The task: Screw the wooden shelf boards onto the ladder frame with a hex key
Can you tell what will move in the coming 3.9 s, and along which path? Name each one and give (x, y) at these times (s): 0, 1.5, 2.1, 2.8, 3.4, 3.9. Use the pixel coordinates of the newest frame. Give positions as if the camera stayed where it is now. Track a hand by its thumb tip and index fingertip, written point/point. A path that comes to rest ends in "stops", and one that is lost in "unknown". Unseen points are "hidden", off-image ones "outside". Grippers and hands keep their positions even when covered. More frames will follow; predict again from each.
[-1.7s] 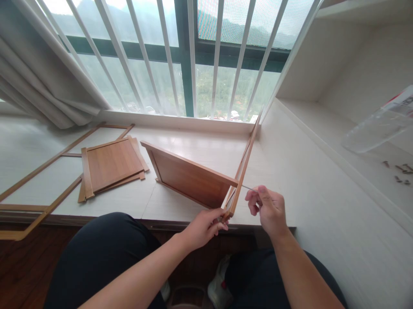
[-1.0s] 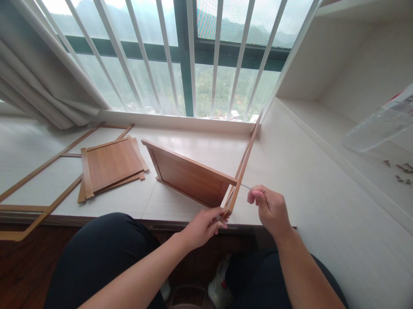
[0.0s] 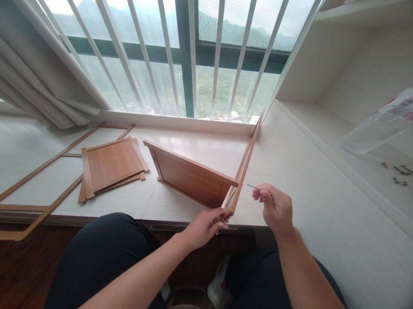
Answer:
right hand: (263, 191)/(254, 197) (257, 188)/(252, 207) (257, 188)/(251, 204) (257, 189)/(251, 202) stops

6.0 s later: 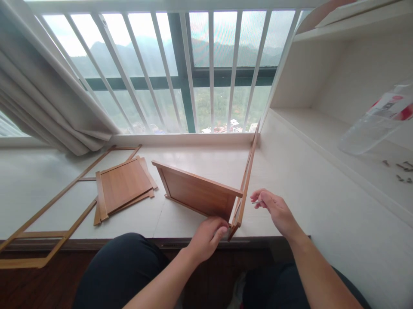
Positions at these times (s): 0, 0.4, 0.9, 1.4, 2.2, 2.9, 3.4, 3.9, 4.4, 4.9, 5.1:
metal hex key: (257, 202) (246, 211) (246, 211) (264, 201) (261, 199) (260, 197) (260, 198) (259, 199) (259, 198) (256, 199) (254, 203)
wooden shelf board: (198, 192) (197, 192) (197, 191) (192, 186) (199, 190) stops
left hand: (227, 227)/(229, 231) (225, 222)/(226, 227) (225, 225)/(229, 224) (225, 205)/(228, 189) (247, 201)/(241, 189) (247, 201)/(241, 194) stops
right hand: (262, 192)/(254, 201) (245, 202)/(240, 213) (246, 201)/(240, 208) (266, 200)/(266, 211) (261, 200)/(262, 209) (261, 200)/(262, 208) (261, 200)/(263, 209) (261, 201)/(262, 209) (263, 195)/(267, 213) (263, 189)/(267, 210) (260, 191)/(263, 212)

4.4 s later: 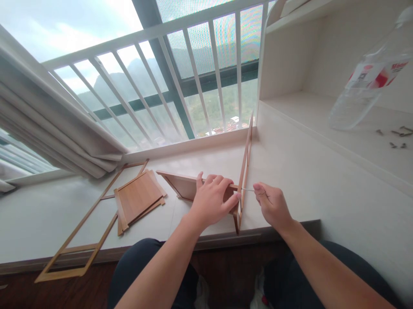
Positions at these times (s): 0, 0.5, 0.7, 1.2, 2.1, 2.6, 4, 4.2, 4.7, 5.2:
left hand: (239, 194)/(234, 189) (239, 194)/(234, 188) (240, 194)/(234, 189) (228, 189)/(232, 186) stops
right hand: (255, 186)/(262, 202) (253, 180)/(262, 200) (251, 183)/(259, 202) (259, 182)/(261, 197) (256, 187)/(259, 198) (255, 190)/(260, 203) (255, 183)/(260, 200) (254, 185)/(259, 200) (256, 189)/(258, 197) (253, 183)/(249, 197)

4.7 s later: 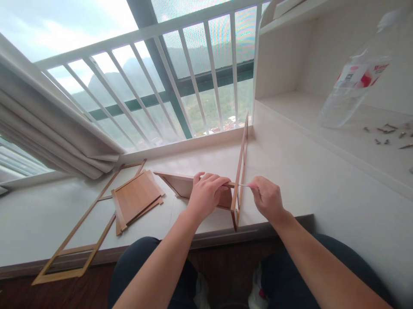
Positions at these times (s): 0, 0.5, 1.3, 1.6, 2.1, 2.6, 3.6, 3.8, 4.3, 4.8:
metal hex key: (246, 185) (246, 194) (258, 188) hidden hidden hidden hidden hidden hidden hidden
wooden shelf board: (191, 188) (192, 189) (201, 191) (201, 191) (201, 191) (201, 191) (194, 189) (193, 190) (193, 194) (194, 194)
wooden ladder frame: (241, 168) (242, 168) (242, 172) (242, 172) (244, 170) (242, 173) (240, 172) (239, 173) (239, 177) (239, 177)
left hand: (225, 186)/(230, 185) (226, 186)/(230, 186) (190, 223)/(194, 226) (181, 215)/(180, 225) (171, 217)/(176, 219) (184, 234)/(190, 239) (234, 229)/(238, 224) (230, 233)/(236, 229) (228, 245)/(235, 241) (228, 245)/(235, 239)
right hand: (251, 185)/(253, 193) (248, 180)/(245, 194) (258, 187)/(252, 188) (253, 212)/(250, 214) (246, 223)/(245, 225) (245, 220)/(247, 229) (378, 135)/(377, 136) (374, 139)/(376, 137) (379, 142)/(381, 141) (357, 136)/(372, 136)

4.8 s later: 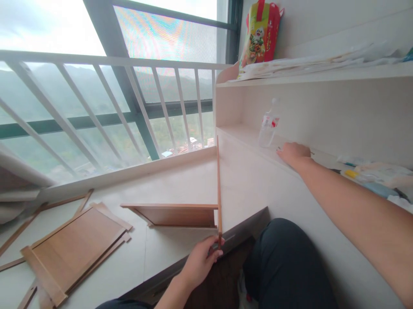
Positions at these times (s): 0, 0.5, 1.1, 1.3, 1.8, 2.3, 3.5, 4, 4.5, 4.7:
left hand: (221, 252)/(225, 245) (220, 253)/(223, 246) (219, 253)/(223, 245) (219, 256)/(221, 242) (210, 261)/(204, 242) (201, 249)/(200, 241) (221, 229)/(219, 206) (222, 227)/(219, 206) stops
right hand: (278, 152)/(284, 152) (278, 152)/(277, 151) (241, 189)/(236, 195) (234, 199)/(228, 203) (228, 210)/(231, 213) (237, 210)/(237, 208) (236, 210)/(235, 208) (236, 212)/(233, 211) (235, 206)/(237, 214) (235, 203)/(239, 214)

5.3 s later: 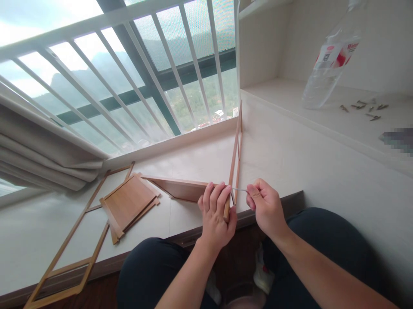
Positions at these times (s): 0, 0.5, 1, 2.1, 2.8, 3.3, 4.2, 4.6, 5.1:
metal hex key: (243, 190) (242, 189) (241, 187) (243, 187) (240, 185) (241, 182) stops
wooden shelf board: (187, 190) (187, 189) (177, 188) (179, 188) (179, 193) (178, 191) (181, 188) stops
left hand: (230, 208)/(229, 188) (242, 228)/(225, 187) (216, 188)/(221, 185) (221, 184)/(223, 189) (220, 183)/(223, 187) (222, 182)/(223, 184) stops
right hand: (250, 184)/(255, 200) (248, 188)/(249, 196) (247, 186)/(249, 193) (246, 185)/(249, 191) (245, 188)/(242, 190) (246, 180)/(250, 189) stops

